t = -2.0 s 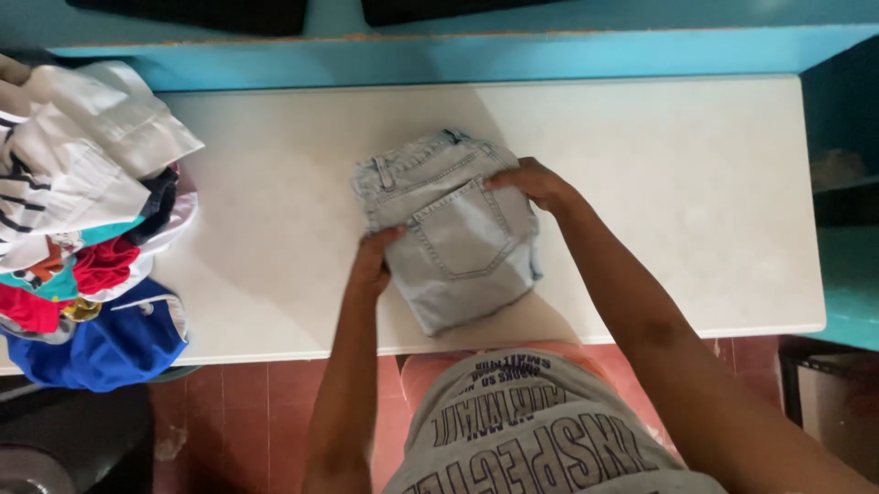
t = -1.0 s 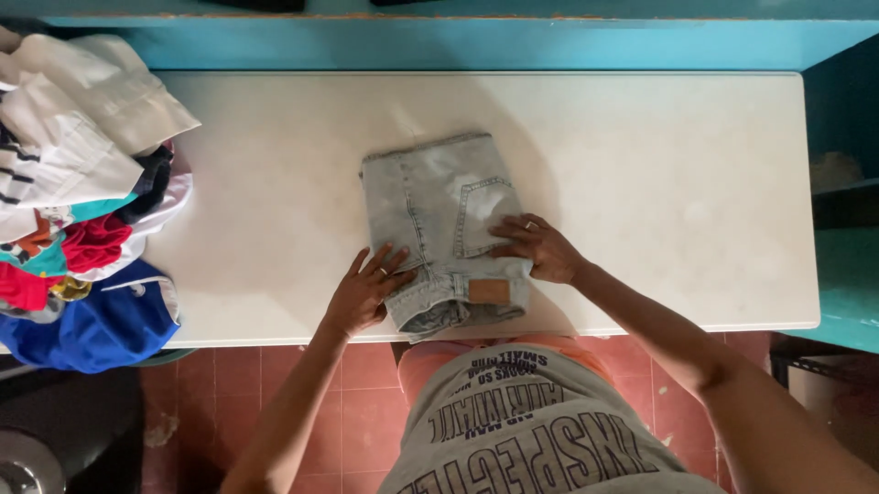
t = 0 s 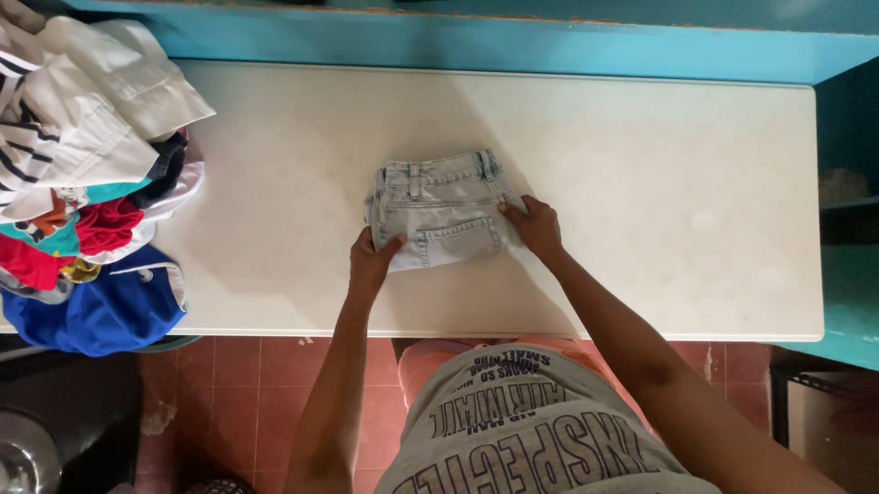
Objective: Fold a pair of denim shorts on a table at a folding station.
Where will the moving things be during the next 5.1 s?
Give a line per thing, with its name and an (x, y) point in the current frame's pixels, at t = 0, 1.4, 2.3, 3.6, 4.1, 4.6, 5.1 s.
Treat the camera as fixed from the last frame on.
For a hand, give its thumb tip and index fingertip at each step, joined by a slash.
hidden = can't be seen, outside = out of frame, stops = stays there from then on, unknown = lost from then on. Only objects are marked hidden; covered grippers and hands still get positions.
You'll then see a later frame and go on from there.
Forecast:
light blue denim shorts: (439, 211) (522, 179) (570, 207) (520, 237) (519, 239) (514, 235) (515, 226)
left hand: (404, 236)/(393, 233) (410, 185)/(383, 156) (483, 209)/(489, 195) (451, 224)/(437, 209) (438, 230)/(427, 216) (426, 219)/(411, 225) (434, 208)/(425, 210)
right hand: (500, 206)/(518, 219) (591, 138)/(577, 131) (512, 222)/(518, 191) (557, 212)/(576, 194) (565, 208)/(577, 201) (565, 200)/(576, 195) (499, 284)/(495, 262)

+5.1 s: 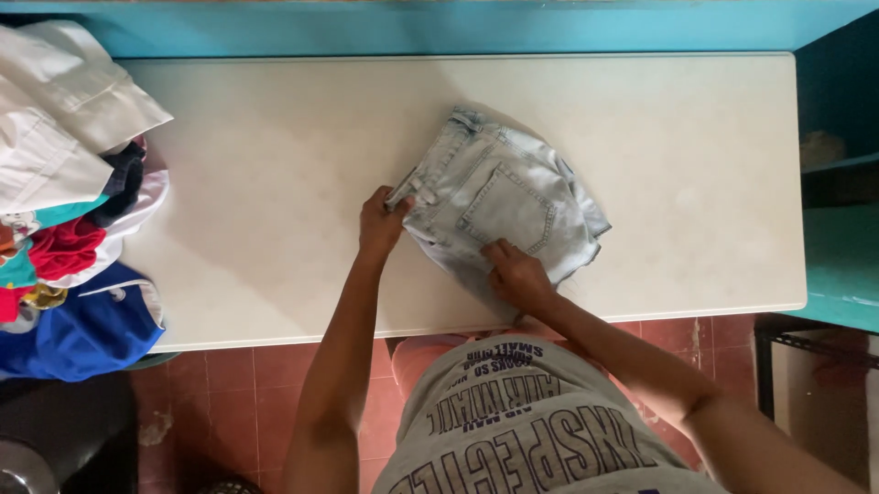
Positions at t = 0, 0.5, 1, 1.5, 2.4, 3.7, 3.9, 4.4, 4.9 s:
light blue denim shorts: (497, 213) (490, 218) (493, 219) (507, 233) (507, 232) (512, 251) (459, 249) (412, 171) (465, 180)
left hand: (413, 199)/(404, 202) (407, 203)/(402, 213) (422, 204)/(412, 209) (448, 228)/(431, 212) (436, 209)/(432, 209) (464, 250)/(445, 195) (423, 241)/(414, 180) (325, 231)/(292, 165) (325, 210)/(344, 183)
right hand: (484, 273)/(480, 250) (562, 212)/(565, 207) (562, 216)/(577, 210) (465, 212)/(452, 190) (466, 222)/(462, 209) (470, 242)/(463, 222) (487, 225)/(483, 189) (527, 171)/(548, 138) (564, 217)/(575, 189)

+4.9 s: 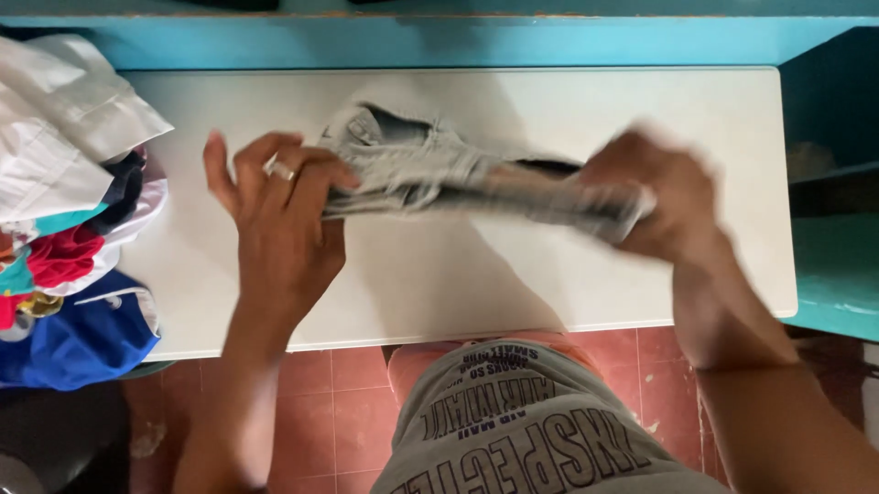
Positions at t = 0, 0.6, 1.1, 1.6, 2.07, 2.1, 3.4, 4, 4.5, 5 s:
light blue denim shorts: (467, 178) (418, 205) (422, 217) (424, 225) (427, 225) (429, 225) (412, 219) (417, 217) (414, 218) (448, 156)
left hand: (331, 209)/(351, 181) (305, 247)/(314, 229) (383, 233)/(356, 204) (403, 267)/(358, 247) (373, 175)/(340, 172) (378, 176)/(346, 175) (359, 272)/(357, 270) (373, 260)/(351, 255) (460, 246)/(455, 226) (410, 225)/(409, 220)
right hand: (562, 215)/(572, 187) (487, 249)/(478, 235) (522, 203)/(534, 210) (502, 212)/(512, 225) (496, 210)/(499, 214) (495, 210)/(496, 214) (488, 234)/(495, 242) (475, 235)/(491, 240) (517, 220)/(505, 222) (521, 197)/(510, 193)

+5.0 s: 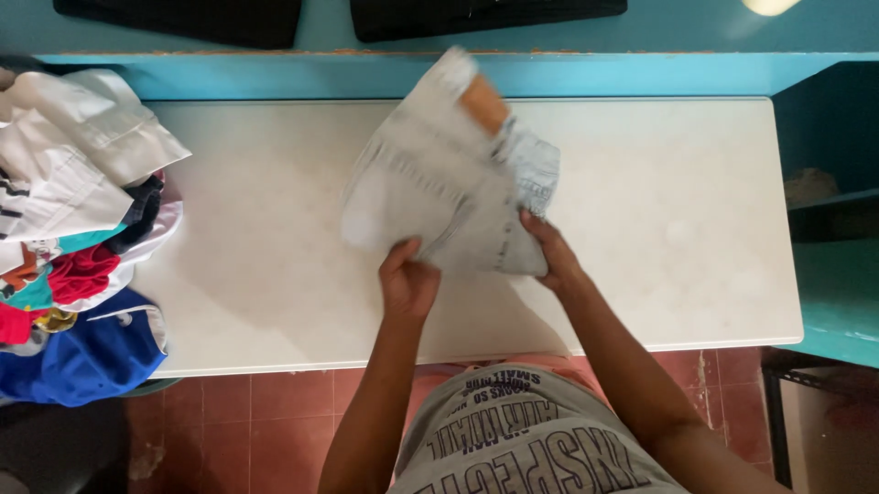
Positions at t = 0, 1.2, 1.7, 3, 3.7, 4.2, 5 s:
light blue denim shorts: (450, 178) (450, 236) (446, 255) (493, 276) (492, 192) (469, 239) (472, 249)
left hand: (412, 246)/(411, 240) (383, 243)/(371, 250) (396, 238)/(382, 254) (469, 282)/(480, 256) (440, 227)/(443, 220) (415, 259)/(400, 251) (430, 231)/(422, 227)
right hand: (521, 219)/(510, 215) (503, 224)/(513, 220) (495, 225)/(514, 212) (517, 273)/(513, 264) (585, 119)/(576, 122) (515, 225)/(532, 213) (517, 262)/(541, 245)

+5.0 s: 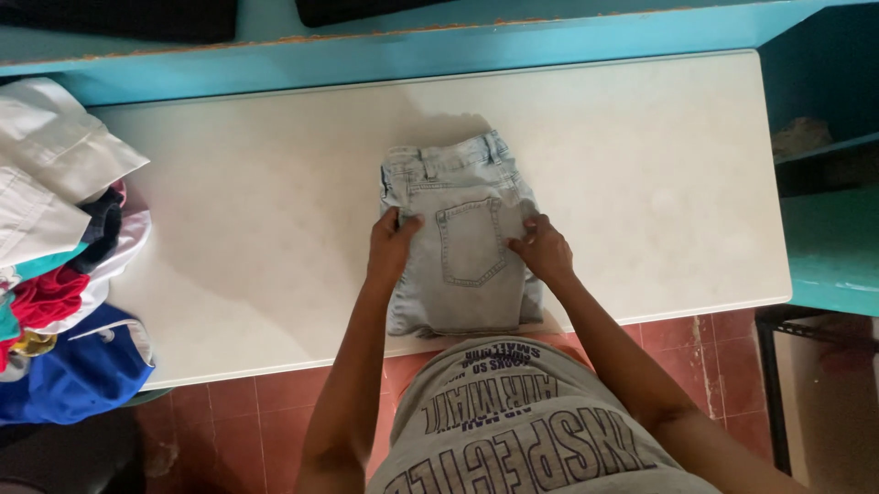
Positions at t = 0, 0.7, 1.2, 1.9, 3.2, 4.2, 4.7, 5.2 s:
light blue denim shorts: (460, 236) (466, 235) (475, 235) (467, 230) (468, 224) (463, 244) (458, 279) (446, 263)
left hand: (415, 221)/(407, 217) (402, 219)/(418, 215) (411, 211)/(426, 206) (420, 210)/(419, 208) (417, 206)/(390, 201) (429, 246)/(407, 241) (422, 265)/(417, 250) (469, 267)/(448, 215)
right hand: (507, 246)/(531, 226) (522, 255)/(533, 257) (546, 247)/(562, 233) (533, 312)/(526, 269) (550, 252)/(567, 226) (520, 283)/(520, 272) (511, 267)/(503, 241) (492, 265)/(479, 241)

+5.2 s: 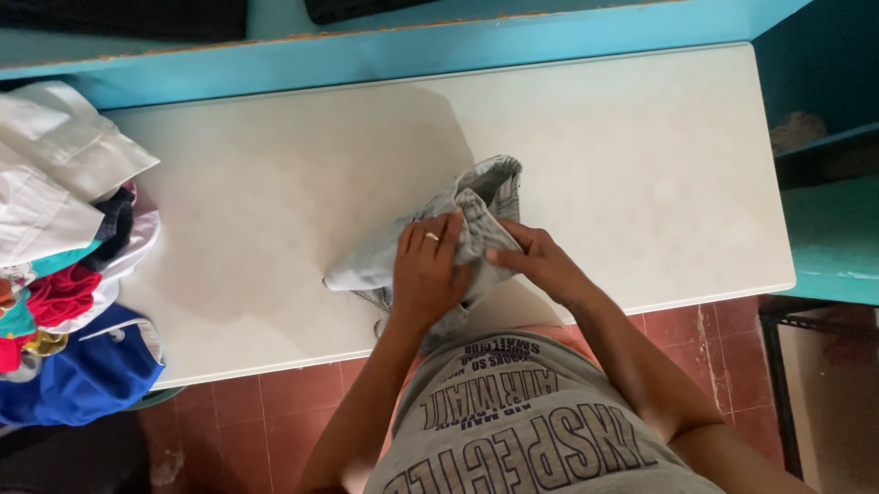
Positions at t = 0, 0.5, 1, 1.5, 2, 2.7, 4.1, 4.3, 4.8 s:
light blue denim shorts: (446, 254) (447, 258) (452, 255) (429, 245) (512, 196) (447, 183) (442, 182) (442, 182) (448, 208)
left hand: (469, 258)/(447, 206) (429, 217)/(405, 198) (496, 272)/(478, 223) (376, 222)/(351, 223) (411, 232)/(391, 225) (394, 261)/(379, 264) (395, 254)/(380, 250) (390, 260)/(377, 255) (378, 264)/(369, 270)
right hand: (491, 255)/(479, 233) (503, 261)/(496, 258) (495, 246)/(492, 249) (524, 241)/(534, 222) (608, 138)/(621, 123) (522, 209)/(522, 190) (522, 208)/(536, 201) (525, 216)/(534, 216) (539, 212)/(540, 211)

